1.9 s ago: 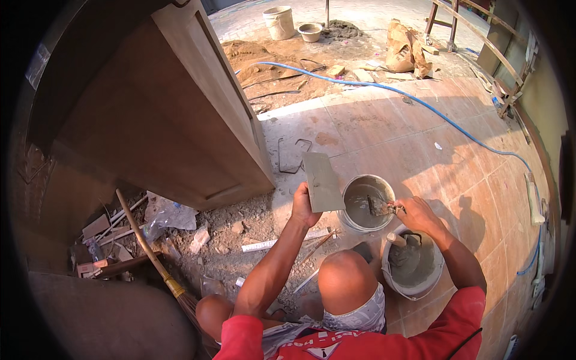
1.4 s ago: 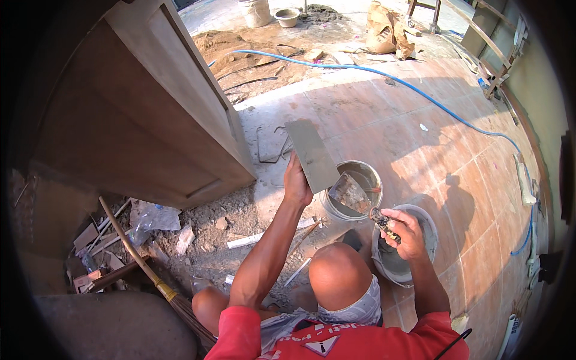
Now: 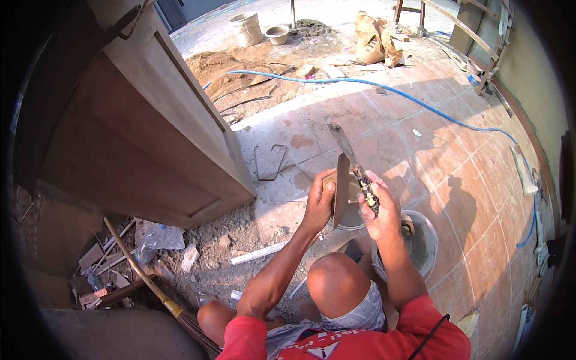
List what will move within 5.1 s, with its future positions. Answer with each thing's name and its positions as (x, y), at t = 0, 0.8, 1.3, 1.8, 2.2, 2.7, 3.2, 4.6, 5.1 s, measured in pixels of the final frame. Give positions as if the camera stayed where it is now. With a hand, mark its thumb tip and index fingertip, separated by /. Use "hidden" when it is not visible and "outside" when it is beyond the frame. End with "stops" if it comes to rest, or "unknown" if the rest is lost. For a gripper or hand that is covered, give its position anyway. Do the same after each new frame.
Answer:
rectangular plastering float with wooden handle: (341, 190) (312, 174) (328, 186) (310, 172) (318, 178) (279, 151) (296, 160) (315, 181) (349, 186)
metal putty knife with black and yellow handle: (355, 165) (342, 199) (355, 154) (336, 208) (343, 159) (342, 216) (341, 190) (375, 222) (378, 234)
left hand: (329, 180)/(332, 170) (296, 168)/(304, 159) (310, 177)/(318, 168) (302, 169)/(306, 159) (302, 173)/(306, 161) (268, 161)/(259, 139) (283, 168)/(278, 144) (298, 171)/(310, 165) (333, 177)/(343, 168)
right hand: (377, 186)/(366, 175) (364, 218)/(357, 207) (377, 174)/(366, 164) (361, 225)/(353, 214) (368, 177)/(357, 167) (371, 231)/(358, 221) (366, 206)/(353, 194) (393, 244)/(393, 227) (390, 263)/(393, 246)

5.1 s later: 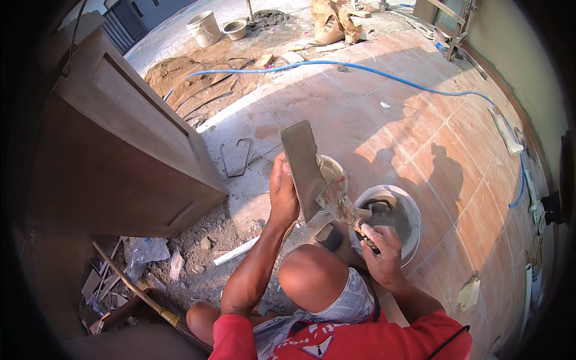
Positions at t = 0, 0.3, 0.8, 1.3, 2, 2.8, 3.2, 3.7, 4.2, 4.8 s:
rectangular plastering float with wooden handle: (304, 170) (335, 180) (345, 197) (340, 191) (299, 165) (246, 155) (252, 148) (175, 138) (53, 80) (47, 72)
metal putty knife with black and yellow handle: (349, 215) (362, 209) (402, 196) (398, 240) (402, 233) (337, 191) (328, 191) (305, 186) stops
left hand: (284, 164)/(297, 152) (318, 169)/(330, 161) (339, 179)/(348, 176) (331, 174)/(342, 176) (282, 163)/(298, 155) (231, 161)/(243, 139) (229, 174)/(241, 128) (115, 166)/(127, 111) (59, 207)/(53, 196) (56, 219)/(49, 206)
right hand: (366, 244)/(365, 226) (371, 241)/(376, 224) (399, 226)/(409, 209) (406, 255)/(408, 242) (416, 250)/(413, 239) (347, 191)/(343, 186) (320, 173)/(316, 169) (181, 179)/(172, 126) (59, 91)/(55, 55) unknown

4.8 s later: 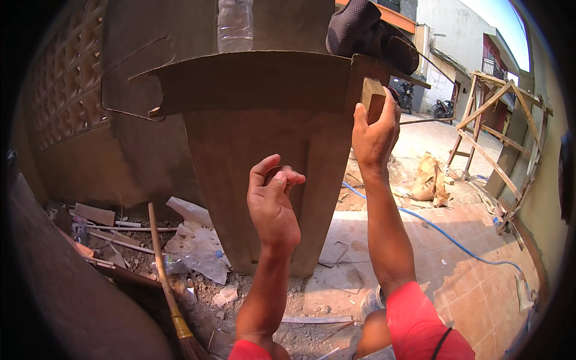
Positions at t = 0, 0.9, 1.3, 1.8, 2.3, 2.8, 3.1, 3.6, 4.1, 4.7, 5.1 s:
rectangular plastering float with wooden handle: (370, 97) (316, 93) (318, 91) (318, 120) (370, 109) (366, 89) (374, 106) (334, 91) (287, 107) (329, 83) (330, 81)
left hand: (280, 174)/(276, 157) (286, 176)/(284, 159) (284, 177)/(284, 159) (277, 177)/(276, 159) (283, 176)/(283, 158) (302, 181)/(302, 163) (305, 181)/(305, 163) (312, 180)/(311, 164) (297, 177)/(295, 163) (274, 175)/(270, 159) (275, 175)/(272, 158)
right hand: (361, 108)/(383, 90) (319, 116)/(335, 86) (318, 114)/(335, 86) (331, 136)/(341, 106) (362, 121)/(380, 97) (358, 105)/(381, 85) (363, 118)/(383, 95) (332, 116)/(346, 87) (307, 131)/(306, 97) (331, 102)/(337, 70) (331, 100)/(336, 69)

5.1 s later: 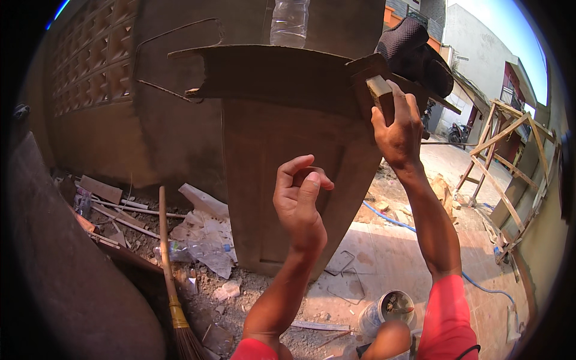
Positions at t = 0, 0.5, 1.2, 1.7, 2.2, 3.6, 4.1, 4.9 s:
rectangular plastering float with wooden handle: (373, 93) (370, 99) (397, 107) (387, 106) (373, 130) (410, 128) (294, 110) (375, 98)
left hand: (316, 175)/(313, 158) (323, 179)/(322, 161) (340, 184)/(340, 167) (341, 185)/(340, 168) (346, 188)/(346, 172) (338, 184)/(339, 167) (326, 183)/(321, 165) (309, 181)/(302, 159)
right hand: (371, 111)/(381, 82) (370, 124)/(385, 96) (390, 124)/(406, 100) (383, 126)/(403, 103) (377, 150)/(395, 125) (402, 137)/(424, 120) (320, 131)/(316, 96) (373, 113)/(381, 83)

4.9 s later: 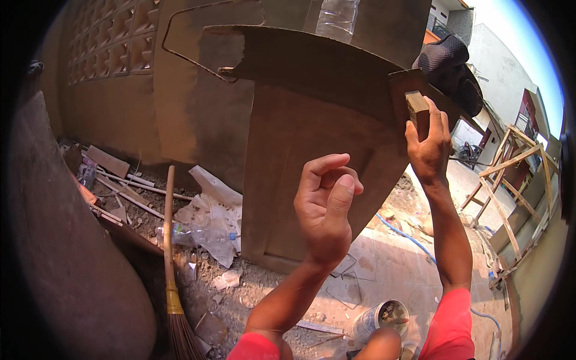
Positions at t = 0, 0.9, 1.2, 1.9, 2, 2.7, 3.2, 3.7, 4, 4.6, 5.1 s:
rectangular plastering float with wooden handle: (412, 108) (282, 61) (373, 105) (342, 74) (347, 98) (406, 90) (270, 51) (414, 112) (378, 90) (360, 80) (342, 88)
left hand: (349, 180)/(345, 156) (350, 181)/(344, 153) (334, 178)/(328, 151) (330, 175)/(323, 147) (327, 175)/(320, 147) (323, 176)/(318, 148) (324, 177)/(317, 148) (337, 183)/(331, 153) (339, 183)/(333, 150) (334, 191)/(329, 154) (373, 200)/(371, 169)
right hand: (408, 122)/(421, 94) (302, 84)/(298, 52) (385, 129)/(379, 93) (361, 95)/(353, 59) (366, 115)/(355, 81) (406, 101)/(416, 74) (270, 71)/(281, 41) (411, 122)/(428, 100) (373, 101)/(396, 80) (363, 101)/(378, 73) (343, 117)/(362, 88)

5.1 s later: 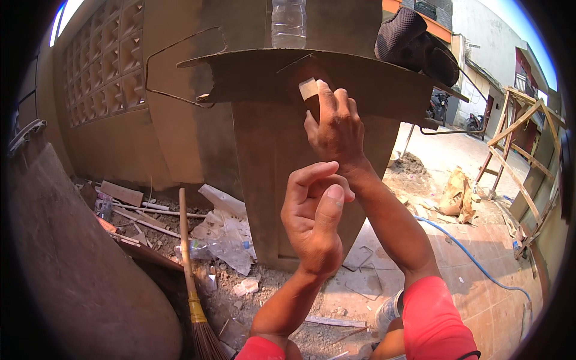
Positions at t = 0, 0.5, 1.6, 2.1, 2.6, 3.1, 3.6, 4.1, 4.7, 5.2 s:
rectangular plastering float with wooden handle: (309, 90) (317, 106) (395, 96) (354, 99) (356, 121) (337, 108) (314, 108) (378, 103) (348, 69) (241, 84)
left hand: (336, 191)/(330, 163) (336, 186)/(332, 163) (352, 187)/(349, 168) (365, 194)/(363, 176) (360, 195)/(357, 176) (370, 199)/(368, 178) (373, 195)/(372, 174) (349, 187)/(343, 163) (324, 181)/(316, 158) (322, 180)/(311, 156)
right hand: (317, 116)/(327, 85) (331, 128)/(336, 95) (390, 116)/(409, 93) (360, 127)/(373, 98) (367, 143)/(377, 114) (350, 133)/(357, 100) (333, 124)/(322, 93) (388, 121)/(383, 87) (352, 84)/(348, 52) (261, 97)/(246, 73)

